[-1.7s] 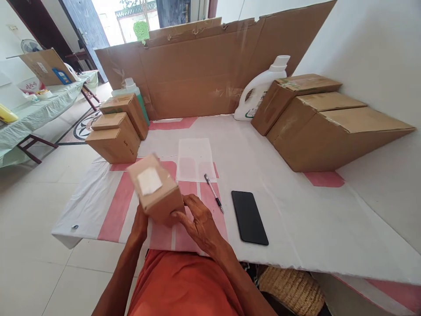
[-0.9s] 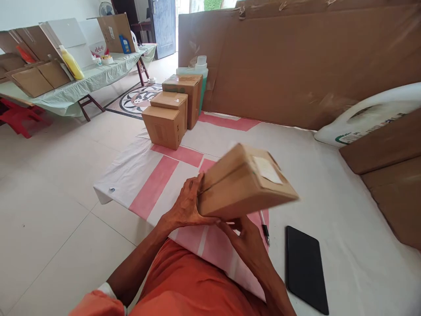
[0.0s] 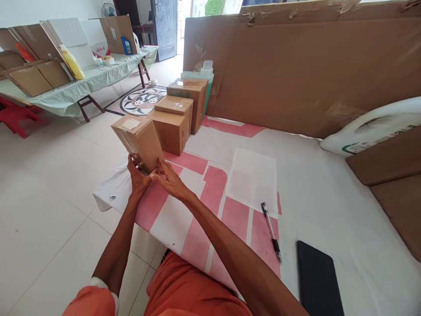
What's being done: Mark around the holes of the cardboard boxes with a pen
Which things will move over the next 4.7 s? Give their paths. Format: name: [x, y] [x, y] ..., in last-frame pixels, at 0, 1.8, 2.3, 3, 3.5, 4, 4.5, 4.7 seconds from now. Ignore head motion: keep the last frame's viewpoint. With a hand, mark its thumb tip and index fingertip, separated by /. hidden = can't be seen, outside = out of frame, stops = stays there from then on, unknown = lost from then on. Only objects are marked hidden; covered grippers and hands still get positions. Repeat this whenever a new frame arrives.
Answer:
cardboard box with white label: [139, 142] [150, 134] stops
small cardboard box with large hole: outside outside outside outside [248, 175] [233, 185] [212, 198] [220, 201]
right hand: [148, 174]/[156, 156] [411, 269]/[378, 251] outside outside [279, 192]/[259, 177] [258, 200]/[243, 196] [243, 208]/[234, 195] [253, 217]/[235, 195]

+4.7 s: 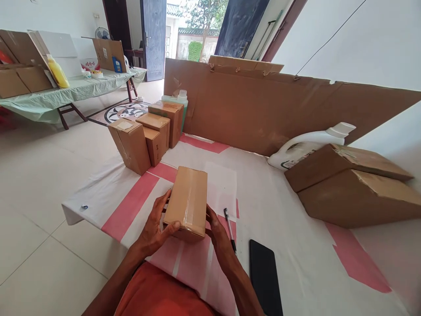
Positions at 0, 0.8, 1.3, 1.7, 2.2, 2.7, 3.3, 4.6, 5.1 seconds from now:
small cardboard box with large hole: [186, 204] [205, 237] [199, 238] [193, 245] [199, 245] [204, 255] [205, 257] [208, 252] [208, 253]
black and clear pen: [230, 231] hidden hidden hidden [230, 227] [289, 268] [283, 271] [228, 253] [228, 253]
black smartphone: [264, 277] [264, 277] [264, 277] [264, 277] [264, 277] hidden hidden [263, 273] [272, 285]
left hand: [178, 220]/[169, 190] [192, 222]/[185, 189] [189, 212]/[188, 193] [182, 209]/[182, 194] [192, 223]/[188, 199] [203, 235]/[200, 206] [203, 242]/[203, 207] [198, 232]/[195, 200] [198, 236]/[198, 203]
right hand: [210, 216]/[200, 200] [217, 227]/[214, 204] [199, 211]/[208, 200] [233, 211]/[224, 200] [234, 239]/[235, 244] [237, 240]/[230, 231] [220, 243]/[216, 241] [251, 267]/[264, 269] [267, 283]/[261, 274]

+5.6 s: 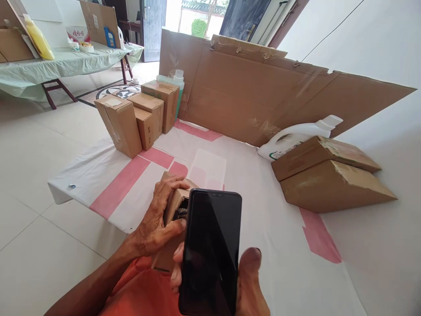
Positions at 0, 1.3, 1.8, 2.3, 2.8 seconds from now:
small cardboard box with large hole: [171, 228] hidden hidden [184, 196] [174, 203]
black smartphone: [210, 252] [249, 252] [245, 248] [241, 244] [241, 244]
right hand: [252, 240]/[184, 243] [262, 243]/[250, 252] unknown

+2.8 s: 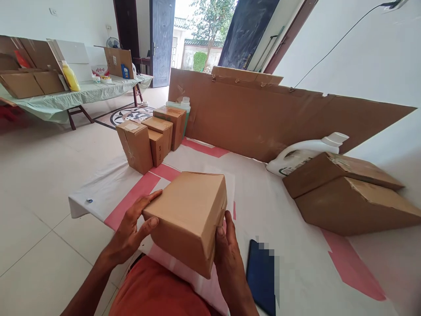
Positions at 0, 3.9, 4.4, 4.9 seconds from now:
small cardboard box with large hole: [189, 218] [121, 165] stops
cardboard box with small corner hole: [352, 207] [352, 207] [355, 204] [312, 197]
left hand: [157, 214]/[162, 192] [194, 206]/[182, 200] unknown

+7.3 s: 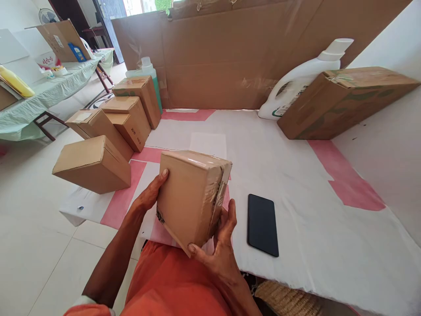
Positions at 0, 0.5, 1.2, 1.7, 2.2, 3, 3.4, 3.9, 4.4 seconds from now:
cardboard box with small corner hole: [193, 200] [222, 272] [220, 269] [186, 251] [193, 249] [182, 244] [182, 243] [183, 246] [183, 246]
black and clear pen: [220, 193] [220, 193] [220, 193] [220, 193] [220, 193] [218, 198] [282, 209] [251, 225] [254, 224]
left hand: [165, 168]/[182, 171] [226, 270]/[241, 219] [165, 215]/[166, 188] [193, 204]/[194, 196] [204, 196]/[195, 200] [189, 199]/[186, 195] [192, 206]/[190, 196] [198, 211]/[194, 199] [200, 211]/[194, 200]

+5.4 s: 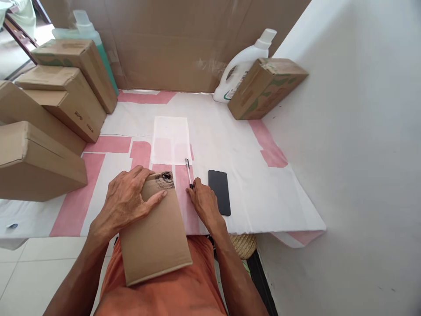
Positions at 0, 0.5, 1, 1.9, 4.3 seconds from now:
cardboard box with small corner hole: [155, 230] [156, 230] [157, 231] [149, 245] [160, 212]
black smartphone: [219, 192] [218, 193] [214, 202] hidden hidden
left hand: [161, 190]/[154, 180] [160, 189]/[154, 181] [160, 191]/[154, 182] [156, 193]/[152, 193] [109, 244]/[106, 211]
right hand: [191, 189]/[192, 188] [216, 195]/[235, 191] [215, 197]/[215, 197] [190, 194]/[154, 207] unknown

